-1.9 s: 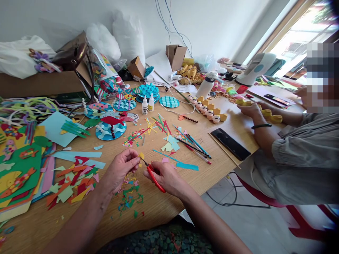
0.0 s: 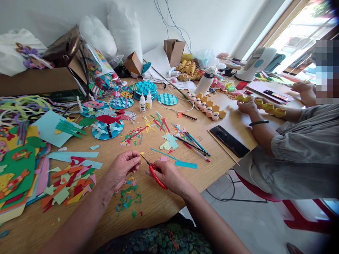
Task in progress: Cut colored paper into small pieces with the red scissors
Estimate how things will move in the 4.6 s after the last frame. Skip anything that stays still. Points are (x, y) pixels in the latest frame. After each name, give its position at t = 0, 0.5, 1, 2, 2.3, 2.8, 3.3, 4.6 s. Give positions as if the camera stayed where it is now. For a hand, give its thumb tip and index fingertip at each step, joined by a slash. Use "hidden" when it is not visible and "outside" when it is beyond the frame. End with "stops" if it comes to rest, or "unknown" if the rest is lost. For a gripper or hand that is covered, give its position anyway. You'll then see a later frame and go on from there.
red-handled scissors: (154, 172) (148, 158) (124, 160) (124, 185) (125, 185) (127, 186) (129, 186) (130, 189)
small yellow paper piece: (141, 154) (134, 159) (119, 168) (107, 166) (108, 166) (108, 169) (105, 170) (110, 172)
left hand: (144, 158)/(141, 159) (134, 159)/(132, 161) (122, 170)/(122, 171) (109, 167)/(110, 169) (111, 168)/(112, 170) (108, 168)/(108, 169) (105, 167)/(106, 168) (110, 174)/(111, 175)
right hand: (146, 171)/(154, 176) (136, 162)/(142, 160) (120, 165)/(125, 164) (111, 186)/(128, 184) (113, 184)/(130, 185) (114, 185)/(132, 186) (115, 188)/(133, 188) (115, 192)/(133, 191)

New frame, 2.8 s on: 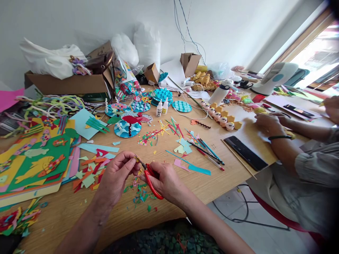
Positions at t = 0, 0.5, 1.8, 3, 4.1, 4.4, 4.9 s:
red-handled scissors: (149, 179) (150, 179) (151, 182) (150, 184) stops
small yellow paper piece: (137, 159) (135, 160) (137, 163) (136, 164) (134, 166) (134, 167) (130, 169)
left hand: (137, 159)/(137, 160) (135, 158)/(134, 159) (138, 165)/(137, 166) (137, 166)/(137, 168) (136, 168)/(136, 168) (136, 169)/(135, 170) (133, 170)/(131, 172)
right hand: (139, 175)/(153, 179) (139, 179)/(153, 182) (139, 181)/(153, 184) (139, 182)/(153, 185) (140, 184)/(153, 187) (140, 184)/(153, 188) (141, 186)/(152, 190)

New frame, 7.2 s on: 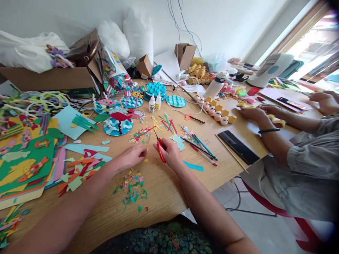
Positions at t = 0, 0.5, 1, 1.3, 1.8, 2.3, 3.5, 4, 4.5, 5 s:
red-handled scissors: (160, 148) (156, 151) (148, 152) (140, 155) (136, 177) (134, 177) (136, 180) (136, 184) stops
small yellow paper piece: (147, 150) (140, 153) (135, 156) (128, 158) (118, 157) (120, 158) (119, 163) (118, 166) stops
left hand: (142, 157)/(144, 158) (140, 157)/(140, 154) (131, 158)/(131, 153) (130, 159)/(129, 164) (119, 159)/(120, 162) (122, 160)/(123, 163) (119, 164)/(120, 166) (119, 167)/(119, 170) (120, 170)/(121, 173) (118, 171)/(119, 171)
right hand: (153, 144)/(162, 150) (145, 155)/(149, 152) (136, 155)/(142, 153) (128, 157)/(135, 155) (127, 176)/(139, 178) (123, 177)/(138, 177) (125, 179)/(140, 181) (123, 187)/(138, 185) (125, 188)/(141, 187) (128, 187)/(142, 186)

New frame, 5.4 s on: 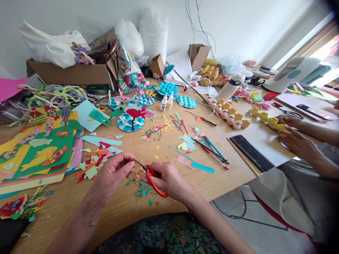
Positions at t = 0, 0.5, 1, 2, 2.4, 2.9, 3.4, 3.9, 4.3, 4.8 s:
red-handled scissors: (151, 178) (151, 161) (151, 157) (144, 174) (143, 174) (144, 174) (145, 175) stops
small yellow paper piece: (135, 161) (138, 165) (139, 161) (130, 154) (131, 154) (132, 155) (131, 157) (130, 157) (131, 158) (131, 160)
left hand: (135, 162)/(134, 163) (139, 161)/(138, 165) (140, 163)/(140, 165) (133, 155)/(133, 158) (134, 157)/(135, 158) (134, 158)/(135, 159) (132, 158)/(133, 159) (131, 158)/(131, 158) (132, 159)/(133, 160) (132, 161)/(132, 161)
right hand: (141, 180)/(156, 181) (138, 168)/(146, 164) (138, 162)/(145, 158) (136, 172)/(146, 174) (134, 171)/(145, 173) (135, 172)/(148, 175) (136, 172)/(150, 176) (135, 175)/(150, 178) stops

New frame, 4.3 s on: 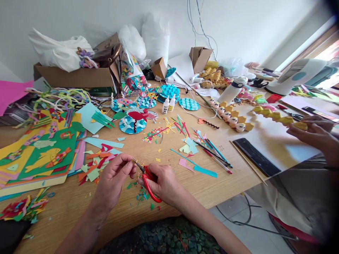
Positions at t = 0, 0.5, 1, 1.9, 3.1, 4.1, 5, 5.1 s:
red-handled scissors: (147, 181) (148, 181) (148, 181) (149, 181) (159, 154) (173, 141) (171, 143) (171, 143)
small yellow paper piece: (132, 162) (132, 163) (131, 162) (129, 163) (137, 162) (148, 138) hidden hidden
left hand: (134, 162)/(135, 163) (134, 164)/(133, 164) (133, 164)/(132, 165) (132, 164)/(129, 166) (138, 161)/(137, 165) (147, 141)/(148, 142) (156, 159)/(160, 159) (158, 159)/(159, 161)
right hand: (136, 180)/(150, 182) (136, 181)/(151, 184) (136, 182)/(151, 184) (138, 182)/(151, 183) (150, 157)/(154, 156) (170, 142)/(171, 143) stops

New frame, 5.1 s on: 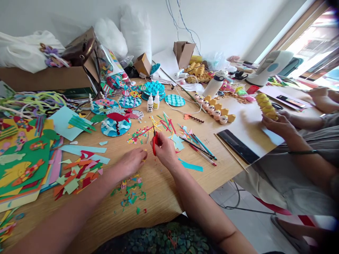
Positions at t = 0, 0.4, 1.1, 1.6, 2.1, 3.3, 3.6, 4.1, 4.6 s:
red-handled scissors: (154, 143) (153, 143) (139, 156) (129, 161) (127, 162) (126, 180) stops
small yellow paper scrap: (144, 159) (145, 151) (129, 159) (123, 163) (118, 165) (111, 160) (111, 160) (111, 162) (111, 163)
left hand: (143, 160)/(145, 162) (143, 157)/(145, 161) (131, 161)/(131, 155) (123, 165)/(125, 169) (119, 166)/(120, 171) (113, 163)/(116, 167) (112, 163)/(115, 167) (112, 164)/(113, 167) (111, 164)/(112, 165)
right hand: (152, 142)/(155, 144) (152, 143)/(155, 144) (128, 162)/(135, 159) (126, 164)/(129, 165) (123, 166)/(125, 165) (115, 177)/(130, 179) (116, 178)/(132, 180) (116, 180)/(134, 182) (117, 181)/(134, 182)

